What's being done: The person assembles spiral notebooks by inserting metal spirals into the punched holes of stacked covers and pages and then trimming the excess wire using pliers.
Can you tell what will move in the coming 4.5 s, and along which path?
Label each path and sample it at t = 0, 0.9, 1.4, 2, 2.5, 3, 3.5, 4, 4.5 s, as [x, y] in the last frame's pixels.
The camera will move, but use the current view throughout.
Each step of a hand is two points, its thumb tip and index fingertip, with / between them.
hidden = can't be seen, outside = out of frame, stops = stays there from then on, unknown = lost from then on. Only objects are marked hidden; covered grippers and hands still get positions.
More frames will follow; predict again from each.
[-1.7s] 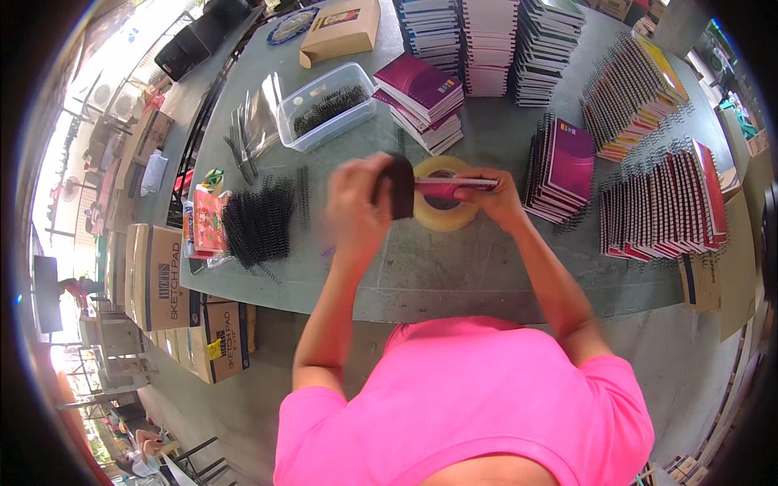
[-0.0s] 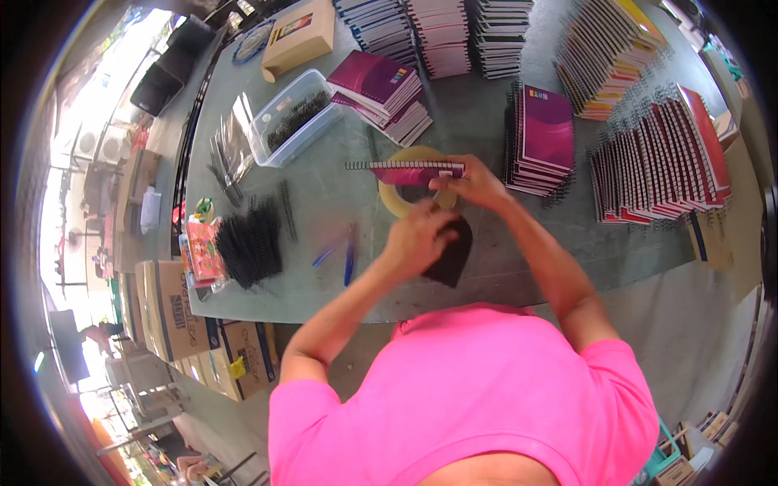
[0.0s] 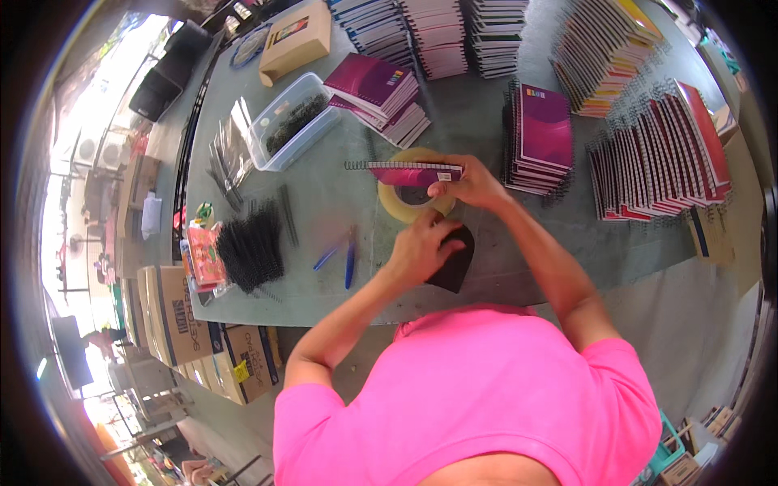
purple notebook: [413, 174] [438, 183] [402, 187] [556, 120] [544, 119] [544, 126] stops
purple notebook: [368, 80] [368, 80] [368, 80] [368, 80] [372, 77] [408, 119] [413, 184] [412, 174] [419, 181]
black spiral coil: [401, 164] [415, 178] [399, 177] [531, 117] [519, 116] stops
black spiral coil: hidden hidden hidden hidden hidden hidden hidden [328, 167] [368, 204]
left hand: [451, 238]/[452, 222] [436, 183]/[435, 165] [459, 182]/[463, 172] [403, 138]/[402, 123] [354, 103]/[366, 76] [397, 134]/[406, 123] [399, 183]/[400, 181] [334, 169]/[327, 169] [381, 213]/[377, 185]
right hand: [430, 182]/[417, 167] [455, 185]/[449, 172] [460, 187]/[455, 179] [546, 152]/[541, 128] [537, 168]/[527, 152] [477, 159]/[477, 122] [430, 189]/[417, 173] [419, 176]/[413, 165] [402, 185]/[397, 179]

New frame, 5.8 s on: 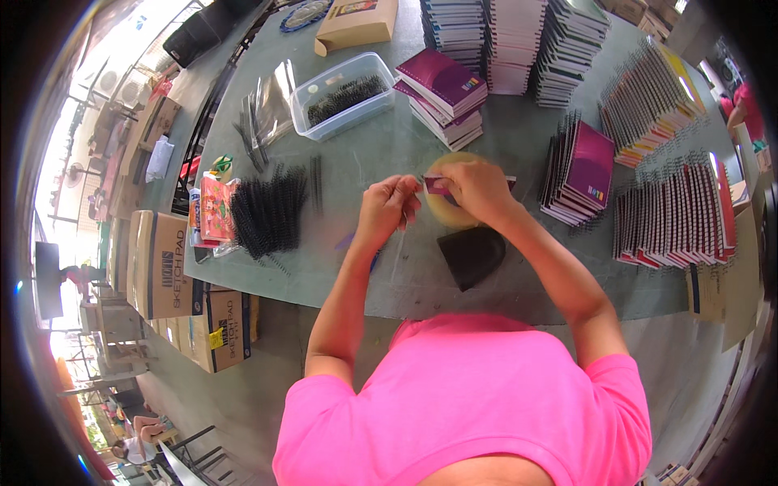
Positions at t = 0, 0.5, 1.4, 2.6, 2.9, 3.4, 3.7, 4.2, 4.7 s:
black rubber pad: [472, 255] [472, 255] [472, 255] [472, 255] [477, 250] [479, 261] [448, 237] [436, 230] [450, 205]
purple notebook: [462, 185] [464, 184] [460, 184] [460, 185] [460, 183] [466, 184] [464, 176] [466, 179] [476, 177]
black spiral coil: [404, 194] [406, 185] [408, 185] [404, 181] [394, 171] [404, 178] [386, 165] [425, 168] [430, 161]
left hand: [410, 182]/[415, 190] [417, 191]/[415, 176] [419, 183]/[418, 184] [415, 181]/[409, 179] [486, 268]/[485, 252] [481, 265]/[478, 238] [443, 232]/[430, 211] [432, 197]/[438, 174] [440, 183]/[443, 163]
right hand: [437, 185]/[435, 177] [435, 186]/[432, 178] [438, 180]/[432, 172] [433, 179]/[435, 166] [434, 179]/[432, 170] [481, 189]/[480, 177] [474, 181]/[470, 169] [476, 186]/[470, 171] [479, 192]/[472, 176]

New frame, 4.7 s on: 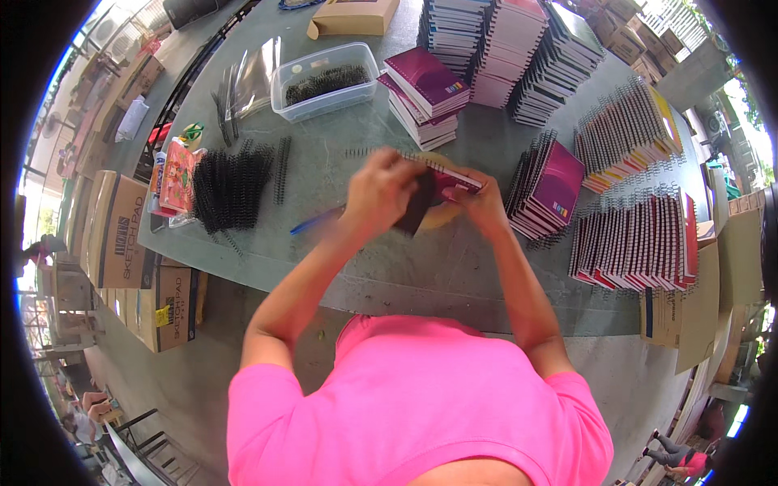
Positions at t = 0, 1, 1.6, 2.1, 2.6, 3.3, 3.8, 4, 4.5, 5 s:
black rubber pad: [416, 202] [438, 249] [431, 270] stops
purple notebook: [445, 180] [431, 184] [440, 195] [442, 195] [413, 185] [567, 175] [560, 182] stops
black spiral coil: [401, 158] [417, 169] [415, 179] [423, 178] [414, 174] [541, 162] [538, 172] stops
left hand: [408, 180]/[415, 160] [441, 224]/[447, 210] [434, 183]/[437, 173] [452, 192]/[453, 174] [465, 203]/[471, 192] [459, 206]/[463, 181] [438, 215]/[440, 199] [439, 218]/[442, 205] [432, 220]/[432, 208] outside
right hand: [445, 195]/[440, 179] [445, 195]/[438, 180] [456, 197]/[452, 182] [458, 202]/[454, 196] [463, 202]/[462, 193] [579, 175]/[588, 160] [579, 175]/[586, 163] [574, 172]/[584, 160] [432, 106]/[435, 85] [439, 105]/[440, 93]

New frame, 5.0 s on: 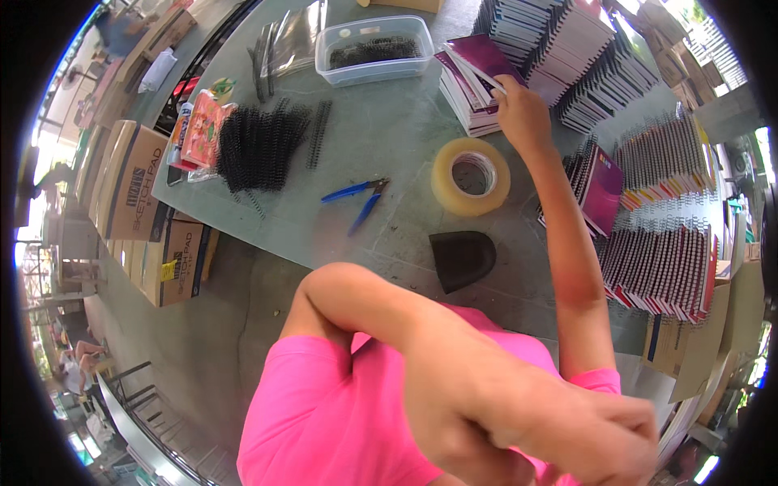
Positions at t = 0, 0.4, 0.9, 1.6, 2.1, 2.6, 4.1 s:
black rubber pad: [462, 259] [462, 259] [462, 259] [462, 259] [462, 259] [462, 259] [454, 214]
purple notebook: [484, 61] [481, 127] [466, 168] [469, 161] [469, 161] [469, 163] [480, 165]
black spiral coil: hidden hidden [316, 136] [317, 137] [420, 166] [417, 145] [406, 140]
left hand: outside [562, 429]/[586, 448] [446, 172]/[443, 159] [325, 152]/[314, 146] [434, 163]/[435, 150] [429, 145]/[430, 143] [448, 202]/[457, 177]
right hand: [491, 92]/[492, 80] [532, 129]/[521, 115] [487, 172]/[481, 154] [475, 157]/[473, 149] [469, 152]/[465, 142] [469, 156]/[459, 146] [494, 176]/[496, 161]

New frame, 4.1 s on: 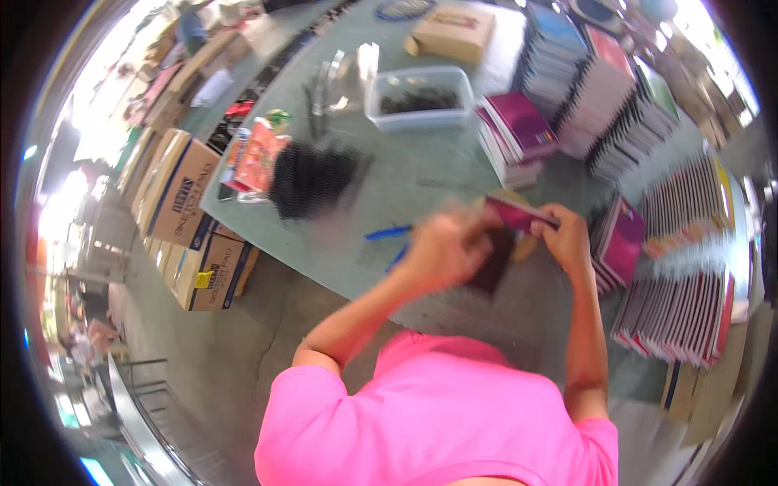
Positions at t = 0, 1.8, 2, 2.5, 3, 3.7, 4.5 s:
black rubber pad: [491, 259] [502, 298] [504, 291] stops
purple notebook: [519, 216] [518, 214] [519, 222] [526, 238] [523, 238] [500, 230] [621, 236]
black spiral coil: [455, 187] [516, 203] [520, 210] [528, 226] [524, 227] [502, 224] [636, 246]
left hand: [487, 248]/[497, 226] [506, 275]/[515, 261] [516, 253]/[527, 236] [516, 228]/[522, 215] [524, 237]/[530, 222] [544, 249]/[550, 244] [502, 157]/[513, 144]
right hand: [531, 227]/[534, 214] [525, 230]/[525, 214] [530, 227]/[529, 213] [530, 242]/[536, 228] [530, 247]/[532, 246] [534, 253]/[534, 245] [596, 270]/[606, 252]

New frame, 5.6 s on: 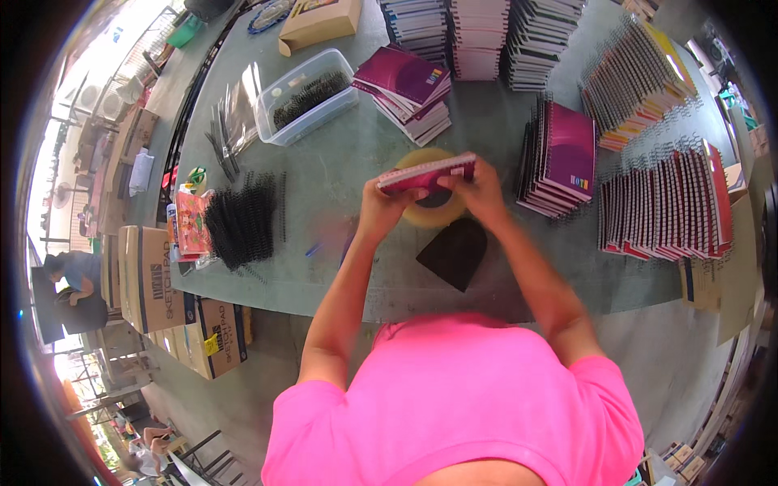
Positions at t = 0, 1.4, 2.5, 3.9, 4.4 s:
purple notebook: [425, 175] [427, 178] [436, 170] [443, 170] [437, 177]
black spiral coil: hidden [274, 205] [378, 181] [378, 164] [372, 168]
left hand: [423, 199]/[418, 179] [280, 208]/[271, 211] [388, 185]/[387, 171] [379, 171]/[377, 160] [455, 231]/[449, 212]
right hand: [438, 181]/[443, 165] [413, 186]/[413, 174] [424, 168]/[412, 157] [405, 166]/[407, 155] [407, 168]/[406, 155]

